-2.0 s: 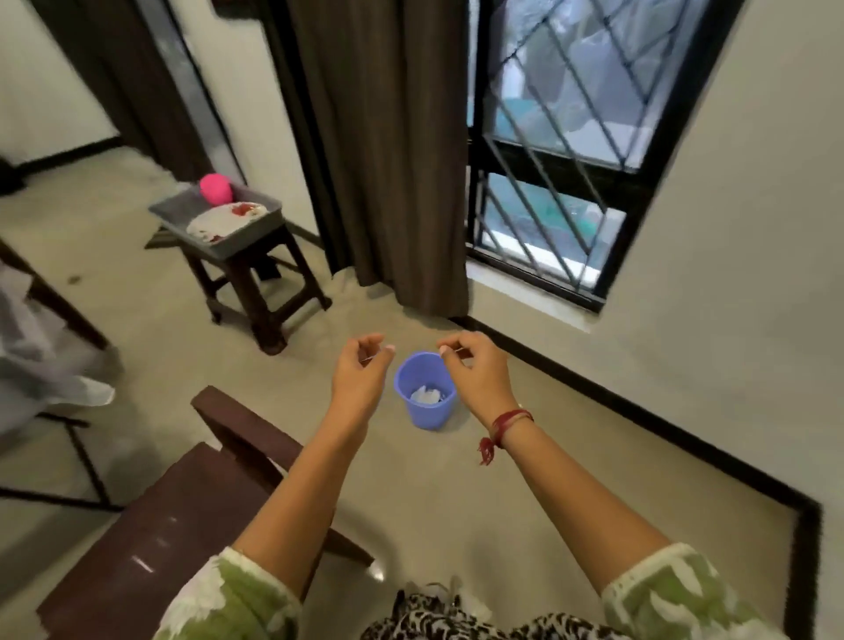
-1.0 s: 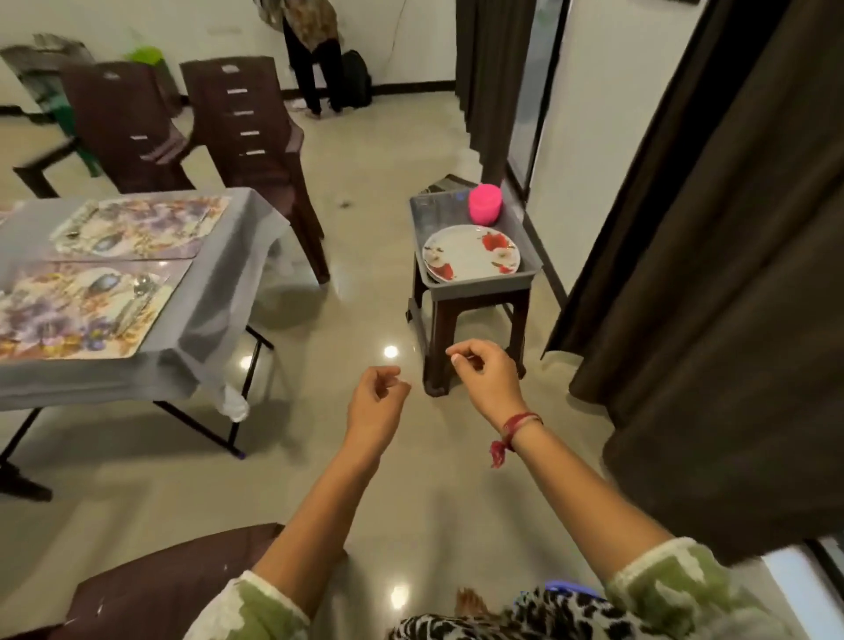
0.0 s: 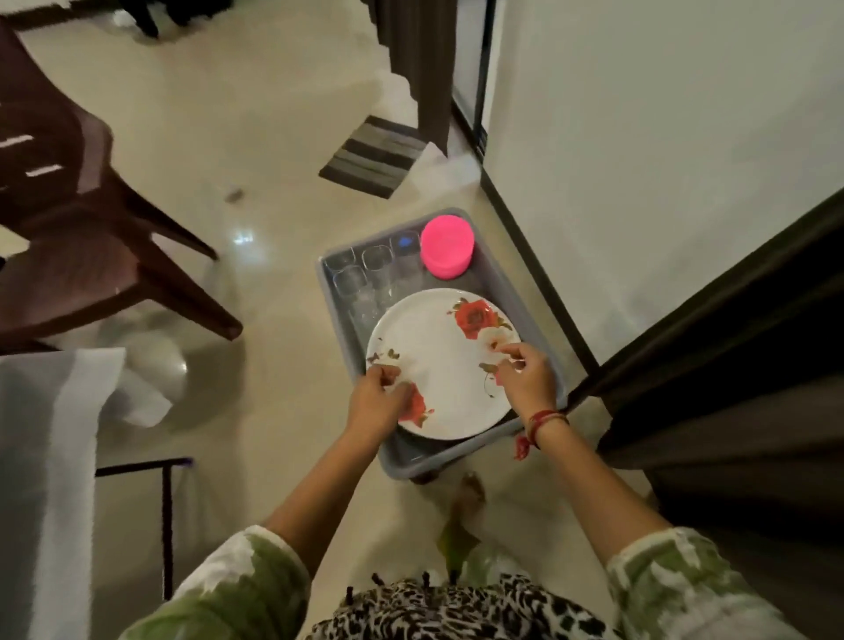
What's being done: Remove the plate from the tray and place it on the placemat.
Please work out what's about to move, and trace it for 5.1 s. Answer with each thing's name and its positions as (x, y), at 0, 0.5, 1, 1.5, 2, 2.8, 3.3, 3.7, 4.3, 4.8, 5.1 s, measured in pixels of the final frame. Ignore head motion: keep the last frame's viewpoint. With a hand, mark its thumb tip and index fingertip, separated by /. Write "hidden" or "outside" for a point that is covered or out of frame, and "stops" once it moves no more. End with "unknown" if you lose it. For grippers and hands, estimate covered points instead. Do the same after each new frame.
white plate with red and white roses: (444, 363) (445, 356) (446, 363) (446, 364) (446, 366) (434, 342) (303, 363) (76, 451) outside outside outside
left hand: (408, 380)/(399, 372) (426, 338)/(412, 311) (397, 351)/(385, 310) (396, 349)/(376, 322) (395, 351)/(376, 327) (359, 284)/(360, 294) (180, 348)/(194, 347) outside outside outside outside
right hand: (504, 361)/(498, 350) (502, 374)/(518, 376) (495, 379)/(516, 377) (500, 376)/(514, 380) (518, 377)/(524, 382) (541, 354)/(545, 363) (427, 311)/(425, 309) (147, 343)/(177, 329) outside outside outside

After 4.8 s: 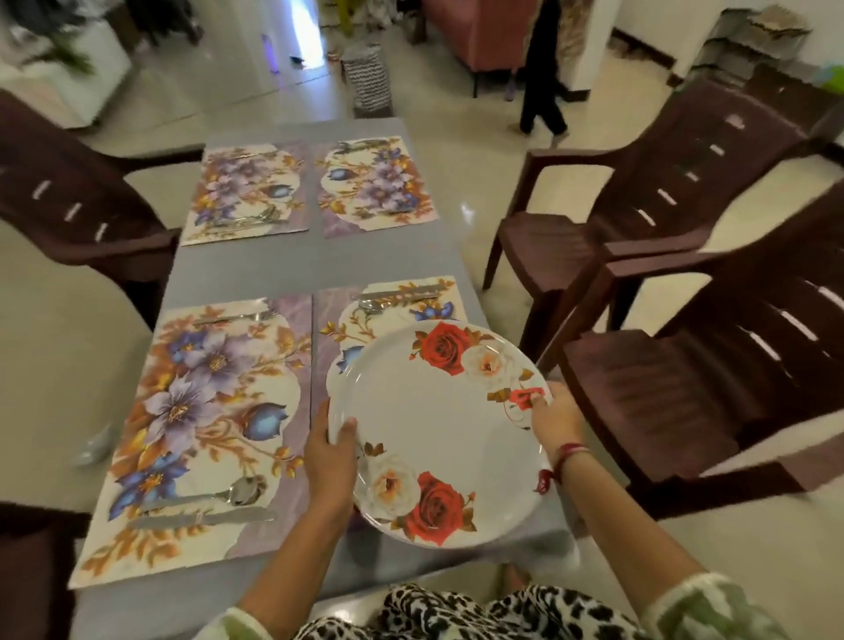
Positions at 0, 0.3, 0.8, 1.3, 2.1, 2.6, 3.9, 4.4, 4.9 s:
white plate with red and white roses: (440, 431) (430, 393) (420, 390) (417, 388) (419, 388) (420, 388) (445, 273) (437, 231) (416, 179)
left hand: (348, 418)/(336, 395) (348, 401)/(337, 384) (334, 405)/(316, 392) (324, 408)/(311, 403) (318, 413)/(310, 401) (320, 409)/(315, 401) (344, 298)/(347, 298) (364, 256)/(350, 249) (371, 195)/(357, 195)
right hand: (538, 391)/(532, 387) (503, 348)/(499, 346) (479, 343)/(480, 338) (482, 341)/(482, 341) (472, 345)/(484, 346) (474, 343)/(480, 348) (493, 207)/(496, 205) (464, 188)/(463, 181) (431, 142)/(427, 139)

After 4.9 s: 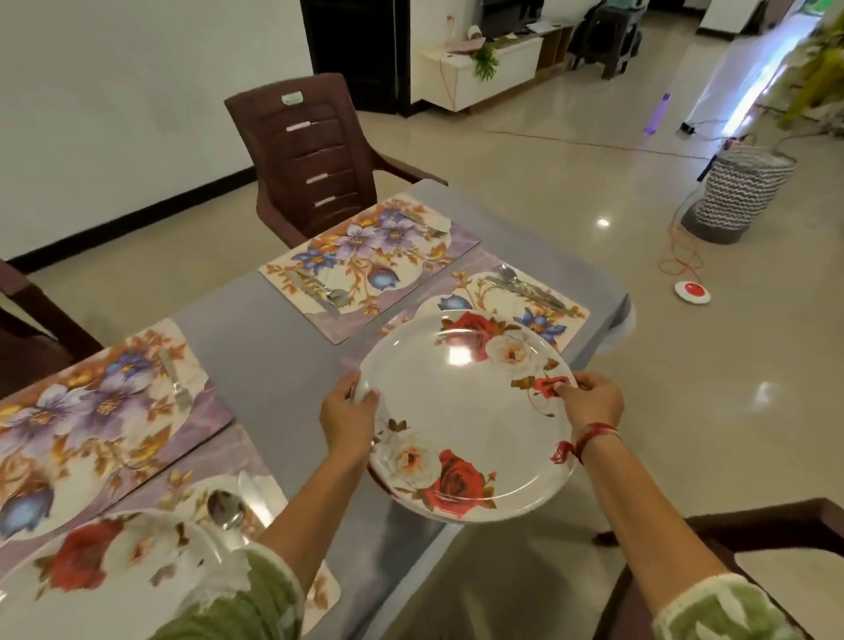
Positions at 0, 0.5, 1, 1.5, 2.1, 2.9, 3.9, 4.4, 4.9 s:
white plate with red and white roses: (468, 414) (483, 354) (485, 357) (491, 343) (483, 346) (484, 269) (540, 197) (499, 191) (445, 188)
left hand: (373, 389)/(366, 372) (409, 330)/(395, 318) (406, 334)/(396, 330) (409, 324)/(410, 321) (403, 326)/(401, 323) (399, 231)/(400, 235) (488, 196)/(482, 196) (484, 213)/(471, 217) (457, 214)/(445, 221)
right hand: (558, 382)/(559, 373) (558, 340)/(562, 335) (560, 330)/(564, 329) (567, 317)/(570, 317) (554, 316)/(554, 321) (548, 249)/(549, 251) (562, 167)/(563, 164) (486, 152)/(487, 153) (409, 150)/(409, 154)

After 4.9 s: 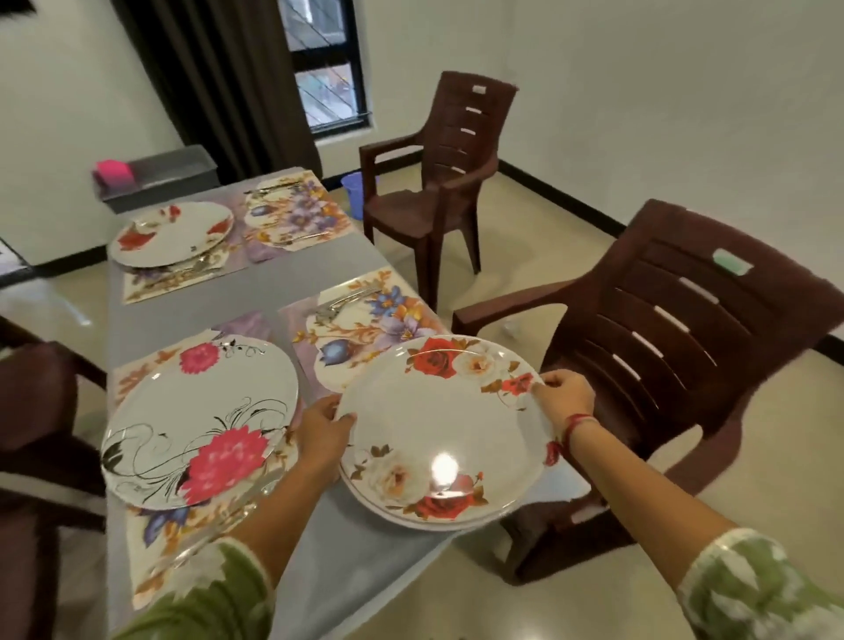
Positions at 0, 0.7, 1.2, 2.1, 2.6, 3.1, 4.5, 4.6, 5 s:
white plate with red and white roses: (446, 429) (393, 351) (396, 356) (463, 329) (722, 372) outside (566, 140) (542, 141) (476, 153)
white plate with red and white roses: hidden (394, 366) (400, 350) stops
left hand: (353, 416)/(348, 399) (321, 354)/(316, 344) (321, 357)/(315, 351) (367, 322)/(355, 322) (591, 362)/(565, 349) (767, 247)/(739, 243) (565, 141)/(560, 142) (548, 144)/(539, 149) (489, 151)/(486, 156)
right hand: (532, 379)/(534, 383) (453, 314)/(458, 319) (457, 315)/(461, 320) (530, 311)/(525, 309) (815, 404)/(789, 382) outside (575, 131)/(566, 138) (552, 129)/(541, 137) (477, 139)/(470, 148)

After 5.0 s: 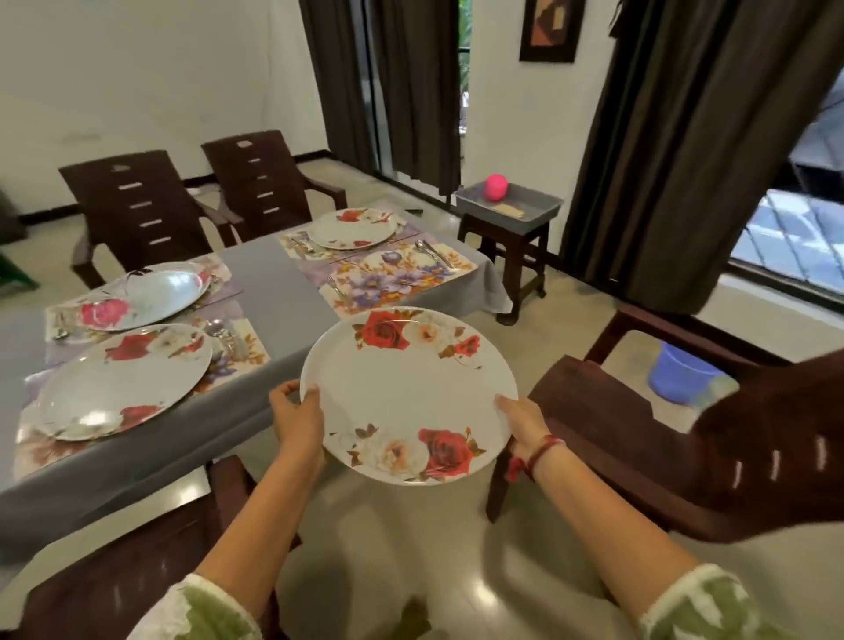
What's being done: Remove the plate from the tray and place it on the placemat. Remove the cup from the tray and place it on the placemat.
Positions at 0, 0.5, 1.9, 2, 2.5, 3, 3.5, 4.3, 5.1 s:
white plate with red and white roses: (409, 395) (402, 313) (392, 279) (390, 276) stops
left hand: (309, 385)/(299, 382) (347, 308)/(335, 302) (354, 274)/(335, 270) (357, 269)/(339, 263) (368, 281)/(362, 275) (396, 264)/(390, 255) (478, 293)/(483, 289) outside outside/(842, 281)
right hand: (495, 401)/(491, 400) (455, 297)/(455, 303) (437, 251)/(442, 249) (435, 251)/(440, 249) (434, 278)/(442, 270) (444, 261)/(446, 258) (531, 291)/(529, 290) outside outside

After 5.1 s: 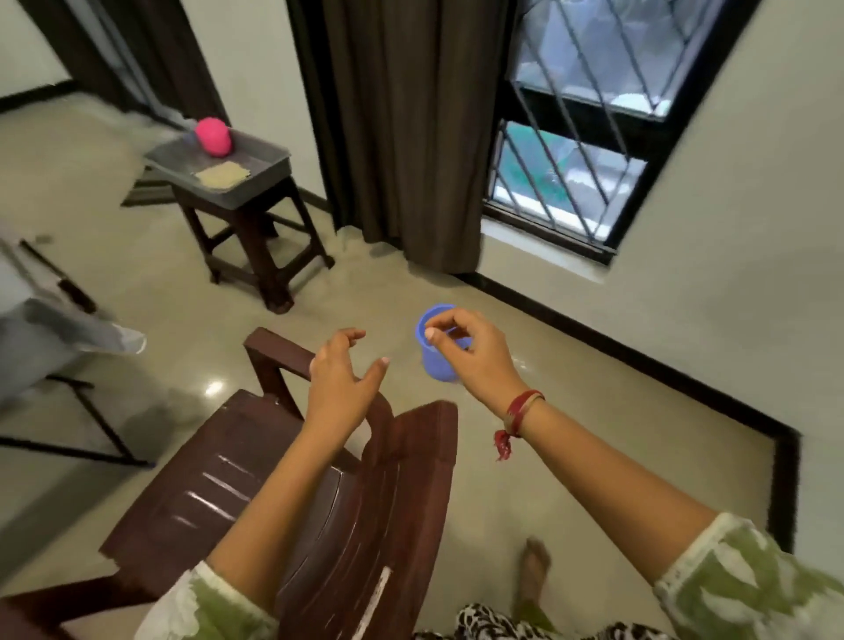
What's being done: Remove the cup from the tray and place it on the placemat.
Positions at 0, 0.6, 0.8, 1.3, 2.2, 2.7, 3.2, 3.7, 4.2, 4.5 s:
bunch of clear cups: (181, 152) (181, 152) (181, 152) (181, 152) (181, 152) (181, 152) (181, 155) (182, 160) (165, 127) (149, 104)
left hand: (382, 356)/(361, 332) (369, 266)/(333, 259) (336, 229)/(304, 226) (230, 162)/(204, 161) (116, 127)/(107, 126) (132, 123)/(127, 122) (123, 128)/(123, 128) (125, 130)/(127, 131) (134, 110)/(132, 100) (122, 85)/(119, 71)
right hand: (429, 330)/(427, 332) (377, 209)/(378, 212) (346, 169)/(347, 170) (237, 116)/(239, 122) (148, 106)/(149, 107) (170, 134)/(158, 133) (164, 140)/(164, 145) (165, 144)/(167, 150) (148, 105)/(146, 106) (135, 77)/(134, 79)

